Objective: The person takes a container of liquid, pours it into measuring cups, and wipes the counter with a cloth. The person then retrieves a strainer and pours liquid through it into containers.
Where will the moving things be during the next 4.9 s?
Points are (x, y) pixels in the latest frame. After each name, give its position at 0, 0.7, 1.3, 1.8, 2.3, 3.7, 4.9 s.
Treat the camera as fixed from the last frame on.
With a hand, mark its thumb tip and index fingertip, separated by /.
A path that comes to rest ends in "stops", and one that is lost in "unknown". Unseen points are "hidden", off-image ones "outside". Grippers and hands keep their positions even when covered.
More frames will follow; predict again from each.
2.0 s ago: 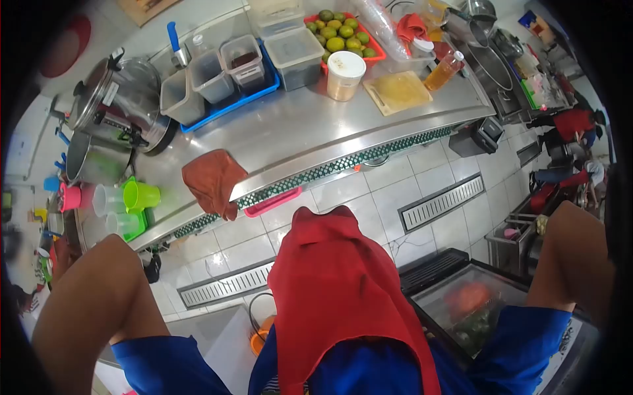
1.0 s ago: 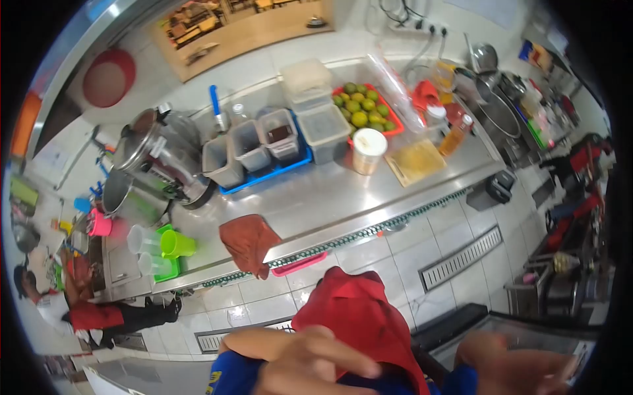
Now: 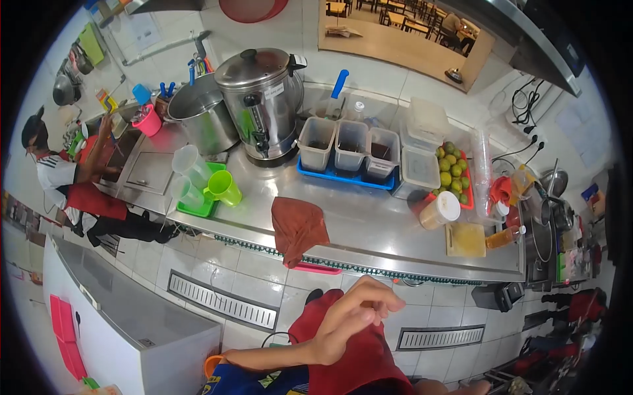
left hand: (366, 317)/(394, 297) (331, 227)/(338, 220) (351, 232)/(359, 227) (379, 252)/(384, 250) (368, 161)/(367, 144) (432, 317)/(431, 316) (434, 295)/(429, 295)
right hand: outside (422, 298)/(420, 289) (407, 298)/(405, 290) (407, 317)/(408, 309) (409, 328)/(410, 321) (436, 332)/(438, 330) (460, 277)/(459, 278)

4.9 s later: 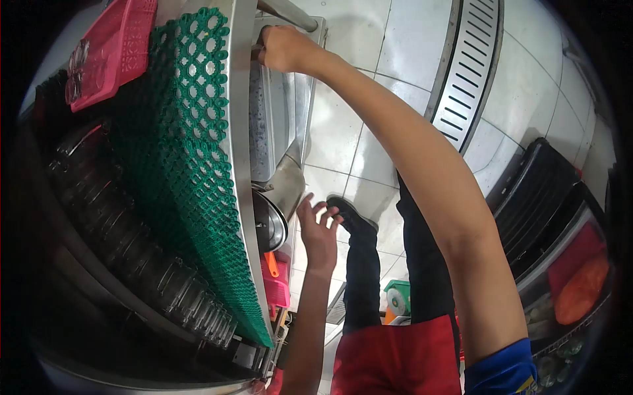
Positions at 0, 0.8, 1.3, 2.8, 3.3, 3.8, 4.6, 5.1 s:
large translucent plastic tub: (275, 114) (278, 114) (282, 105) (359, 120) (402, 170) outside outside outside
translucent rectangular lid: (265, 114) (274, 107) (275, 100) (351, 115) (402, 168) outside outside outside
left hand: (306, 203)/(312, 196) (280, 194)/(283, 188) (279, 183)/(282, 182) (295, 177)/(318, 172) (334, 201)/(351, 204) outside outside outside
right hand: (255, 57)/(265, 48) (308, 67)/(321, 68) (302, 41)/(314, 33) (347, 61)/(367, 61) (474, 131)/(484, 146) unknown

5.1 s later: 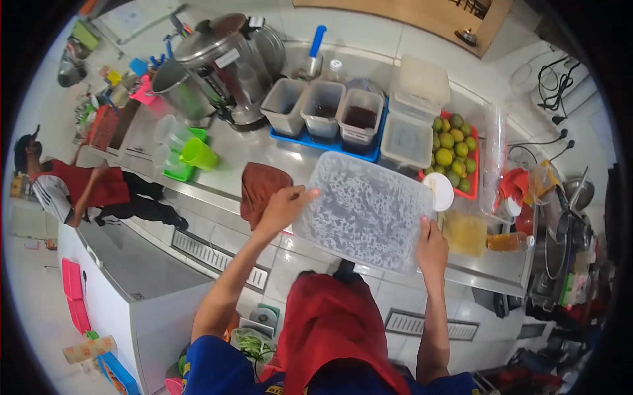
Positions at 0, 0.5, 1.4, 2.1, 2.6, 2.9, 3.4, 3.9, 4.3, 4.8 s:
translucent rectangular lid: (362, 211) (366, 211) (371, 194) (487, 201) (478, 269) (456, 261) (453, 256) stops
left hand: (315, 192)/(303, 207) (237, 234)/(236, 254) (243, 279)/(248, 295) (243, 283)/(249, 299) (248, 279)/(252, 295) (251, 278)/(254, 292) (253, 285)/(258, 297) (271, 283)/(271, 287) (277, 293)/(276, 294) (278, 320)/(278, 320)
right hand: (426, 216)/(426, 230) (426, 275)/(427, 265) (457, 250)/(456, 242) (549, 279)/(551, 270) (479, 327)/(473, 328) (459, 311)/(456, 306) (386, 325)/(386, 319) (391, 310)/(387, 304) (399, 300)/(394, 294) (393, 283)/(390, 282)

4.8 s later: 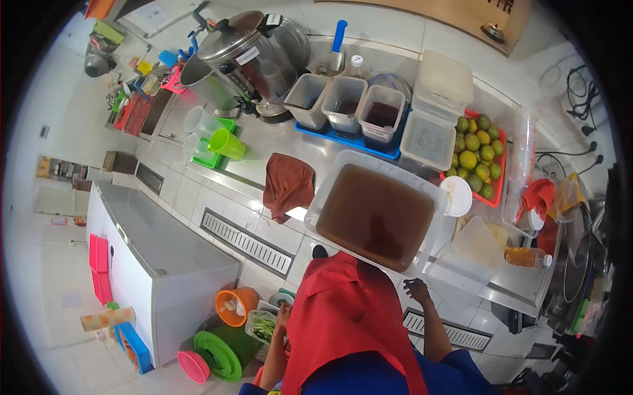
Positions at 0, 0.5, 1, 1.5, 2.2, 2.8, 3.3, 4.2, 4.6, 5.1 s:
narrow translucent plastic container: (344, 103) (344, 103) (344, 103) (344, 103) (344, 103) (344, 103) (344, 103) (344, 102) (328, 99) (251, 136)
small metal ladle: hidden hidden hidden hidden hidden hidden hidden hidden (331, 111) (254, 156)
left hand: (290, 306)/(291, 306) (278, 316)/(276, 312) (241, 289)/(243, 290) (204, 242)/(205, 244) (195, 224)/(197, 226) (203, 211)/(205, 213) (188, 210)/(190, 209) (185, 176)/(186, 177) (196, 168)/(184, 149) (195, 152)/(187, 140)
right hand: (407, 283)/(404, 282) (392, 289)/(389, 285) (316, 266)/(315, 263) (315, 118)/(325, 122) (335, 110)/(339, 121) (328, 125)/(333, 126) (321, 133)/(342, 134) (324, 116)/(354, 122) (308, 112)/(339, 123) (242, 152)/(263, 160)

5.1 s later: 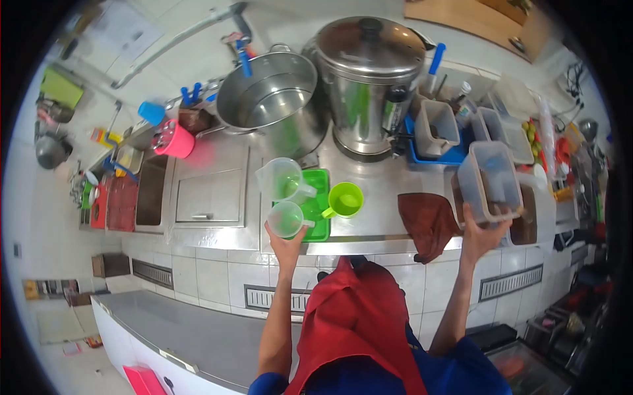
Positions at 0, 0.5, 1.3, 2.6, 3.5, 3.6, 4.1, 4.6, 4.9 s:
narrow translucent plastic container: (491, 183) (433, 210) (430, 214) (438, 212) (431, 203) (431, 202) (430, 198) (413, 199) (427, 188)
small clear measuring cup: (287, 219) (357, 222) (361, 222) (370, 216) (368, 208) (368, 208) (365, 207) (354, 209) (334, 214)
small metal ladle: (494, 202) (448, 222) (401, 221) (401, 224) (399, 218) (399, 217) (398, 214) (407, 199) (407, 196)
left hand: (307, 226)/(277, 214) (359, 247)/(343, 197) (379, 246)/(381, 217) (376, 242)/(390, 226) (379, 234)/(385, 222) (380, 234)/(384, 221) (376, 232)/(384, 218) (369, 228)/(341, 205) (352, 233)/(302, 208)
right hand: (467, 203)/(501, 203) (429, 247)/(471, 220) (452, 243)/(475, 200) (464, 245)/(479, 196) (463, 237)/(468, 184) (463, 236)/(467, 184) (457, 229)/(464, 183) (429, 227)/(458, 192) (418, 225)/(456, 194)

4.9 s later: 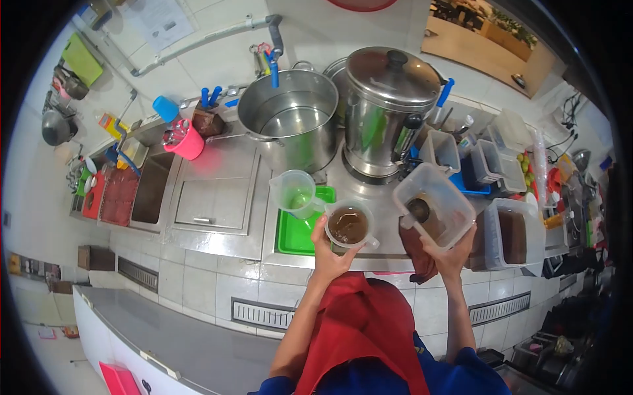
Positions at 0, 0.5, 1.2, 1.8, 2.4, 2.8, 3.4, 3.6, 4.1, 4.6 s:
narrow translucent plastic container: (434, 205) (447, 207) (449, 207) (449, 208) (447, 207) (438, 204) (341, 183) (318, 181) (310, 180) (306, 174)
small clear measuring cup: (348, 225) (304, 219) (296, 225) (291, 222) (284, 210) (303, 219) (311, 227) stops
small metal ladle: (415, 213) (442, 219) (443, 217) (439, 213) (436, 213) (427, 210) (336, 191) (305, 189) (283, 190) (279, 193)
left hand: (362, 245)/(320, 216) (319, 239)/(276, 212) (290, 217)/(272, 201) (269, 205)/(274, 200) (273, 192)/(293, 199) (321, 234)/(278, 210) (287, 228)/(265, 200) (281, 204)/(276, 192) (272, 202)/(274, 196) (271, 204)/(272, 196)
right hand: (424, 240)/(459, 212) (436, 234)/(465, 216) (438, 235)/(468, 218) (438, 235)/(469, 218) (436, 235)/(467, 217) (427, 234)/(461, 215) (360, 220)/(375, 174) (344, 214)/(345, 167) (332, 209)/(313, 167) (328, 200)/(302, 167)

